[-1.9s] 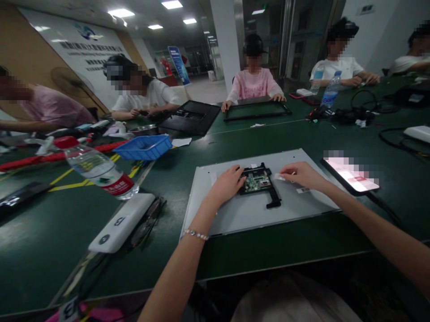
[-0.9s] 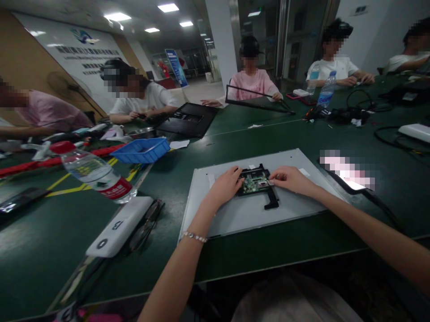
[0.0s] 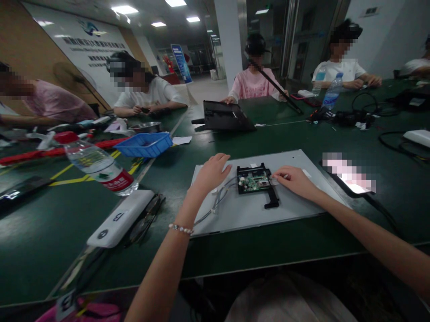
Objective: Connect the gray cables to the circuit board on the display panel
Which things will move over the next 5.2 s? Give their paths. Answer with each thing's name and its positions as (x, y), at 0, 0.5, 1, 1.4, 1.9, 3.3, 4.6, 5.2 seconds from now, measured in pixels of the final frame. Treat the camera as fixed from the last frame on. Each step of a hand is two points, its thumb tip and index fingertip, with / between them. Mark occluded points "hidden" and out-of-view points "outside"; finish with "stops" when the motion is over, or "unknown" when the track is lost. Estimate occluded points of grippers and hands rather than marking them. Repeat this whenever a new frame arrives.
long white tape strip: hidden (214, 185) (215, 178) (224, 195) (221, 193) (225, 200) (224, 196) (215, 185)
gray cable bundle: (218, 199) (218, 199) (218, 199) (218, 199) (218, 199) (210, 208) (218, 200) (218, 200)
left hand: (232, 166)/(232, 158) (214, 178)/(216, 173) (211, 174)/(211, 175) (220, 186)/(218, 189) (219, 183)/(222, 181) (225, 196)/(221, 191) (221, 188)/(221, 188) (212, 177)/(212, 176)
right hand: (277, 177)/(273, 179) (277, 178)/(273, 178) (280, 175)/(275, 176) (273, 176)/(265, 172) (235, 216)/(223, 205) (273, 197)/(262, 185) (286, 180)/(277, 176) (284, 180)/(276, 174)

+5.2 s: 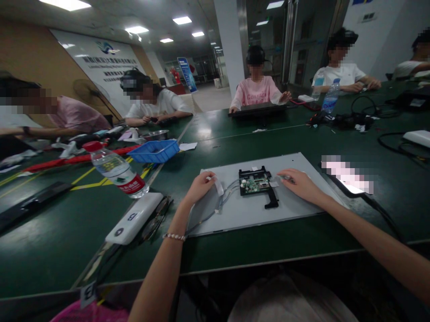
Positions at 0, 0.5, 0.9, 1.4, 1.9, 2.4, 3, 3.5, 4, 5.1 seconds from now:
gray cable bundle: (221, 199) (221, 199) (221, 199) (221, 199) (228, 189) (225, 196) stops
left hand: (216, 179)/(216, 179) (216, 178)/(218, 171) (217, 179)/(219, 169) (227, 183)/(228, 180) (230, 191)/(233, 184) (230, 190)/(233, 184) (231, 190)/(233, 184) (235, 192)/(236, 176) (235, 194)/(237, 177) (232, 182)/(234, 174)
right hand: (282, 181)/(276, 176) (277, 184)/(274, 182) (279, 182)/(276, 181) (281, 181)/(278, 179) (281, 181)/(277, 179) (280, 181)/(276, 179) (280, 181)/(276, 179) (281, 181)/(275, 179) (282, 183)/(276, 180) (282, 185)/(278, 184)

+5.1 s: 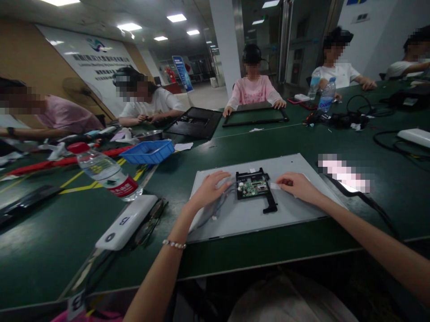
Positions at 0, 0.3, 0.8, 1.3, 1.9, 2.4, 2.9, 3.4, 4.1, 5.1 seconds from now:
left hand: (229, 184)/(231, 176) (242, 174)/(244, 168) (251, 169)/(252, 170) (251, 170)/(253, 171) (250, 166)/(248, 167) (224, 170)/(226, 166) (223, 179)/(223, 170) stops
right hand: (280, 186)/(276, 185) (281, 186)/(276, 186) (280, 185)/(275, 185) (279, 185)/(275, 185) (280, 184)/(276, 184) (285, 179)/(280, 176) (268, 170)/(262, 166) (250, 168)/(250, 169) (257, 173)/(257, 176) (280, 183)/(276, 181)

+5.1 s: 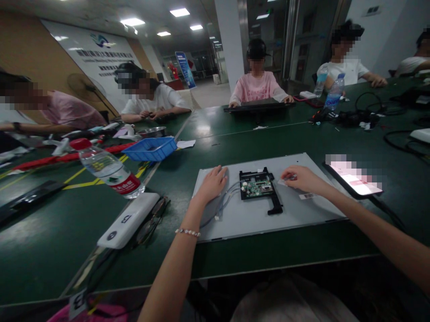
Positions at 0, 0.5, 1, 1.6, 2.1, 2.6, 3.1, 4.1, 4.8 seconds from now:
long white tape strip: hidden hidden hidden hidden hidden hidden (217, 187) (226, 198) (227, 203)
short white tape strip: (282, 182) (279, 187) stops
left hand: (226, 178)/(227, 168) (226, 178)/(227, 168) (226, 178)/(227, 168) (226, 178)/(227, 169) (226, 178)/(227, 168) (226, 177)/(226, 167) (218, 175)/(217, 172) (223, 192)/(221, 192) (224, 196)/(223, 195)
right hand: (285, 183)/(281, 181) (280, 184)/(274, 184) (278, 188)/(269, 177) (281, 185)/(277, 186) (278, 187)/(275, 187) (278, 185)/(275, 184) (280, 180)/(276, 181) (279, 177)/(274, 177) (246, 228)/(233, 212)

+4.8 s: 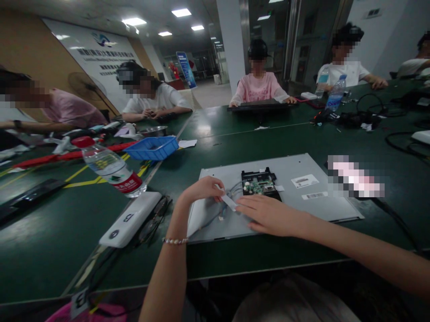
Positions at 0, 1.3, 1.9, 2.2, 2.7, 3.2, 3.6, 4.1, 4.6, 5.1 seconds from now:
long white tape strip: (229, 202) (228, 201) (228, 202) (229, 202) (229, 203) (229, 203) (230, 204) (229, 201) (230, 202) (225, 193)
left hand: (226, 195)/(225, 195) (228, 201)/(229, 195) (228, 198)/(230, 195) (228, 198)/(230, 196) (226, 198)/(229, 195) (223, 196)/(223, 195) (222, 195)/(222, 196) (221, 190)/(218, 192) (225, 185)/(222, 192) (219, 184)/(221, 185)
right hand: (249, 227)/(235, 212) (239, 232)/(232, 216) (240, 232)/(232, 216) (240, 233)/(232, 216) (240, 235)/(233, 219) (242, 236)/(235, 221) (242, 236)/(237, 223) (244, 234)/(240, 225) (246, 227)/(241, 220) (248, 225)/(243, 220)

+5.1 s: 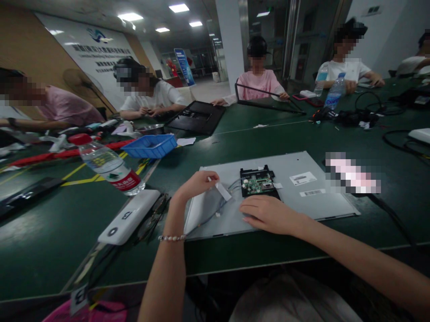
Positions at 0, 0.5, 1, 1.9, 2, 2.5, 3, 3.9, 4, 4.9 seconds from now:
long white tape strip: (223, 191) (214, 186) (213, 186) (213, 188) (213, 188) (213, 188) (213, 188) (213, 188) (213, 188) hidden
short white tape strip: (277, 185) (281, 181) (281, 186) (290, 183) (291, 183) (296, 182) hidden hidden hidden hidden
small white tape piece: (261, 167) (261, 167) (261, 167) (262, 166) (262, 163) (290, 176) hidden hidden hidden (247, 164)
left hand: (217, 182)/(219, 183) (211, 177)/(213, 174) (212, 176)/(214, 174) (213, 177)/(216, 175) (213, 177)/(216, 175) (223, 184)/(225, 176) (247, 220)/(244, 204) (246, 219)/(247, 202) (245, 208)/(247, 193) (245, 171)/(244, 166)
right hand: (245, 222)/(241, 217) (274, 183)/(268, 179) (281, 185)/(280, 185) (262, 167)/(260, 168) (264, 164)/(261, 166) (290, 171)/(284, 171) (290, 178)/(282, 176) (290, 177)/(283, 176) (289, 174)/(282, 173) (251, 165)/(249, 166)

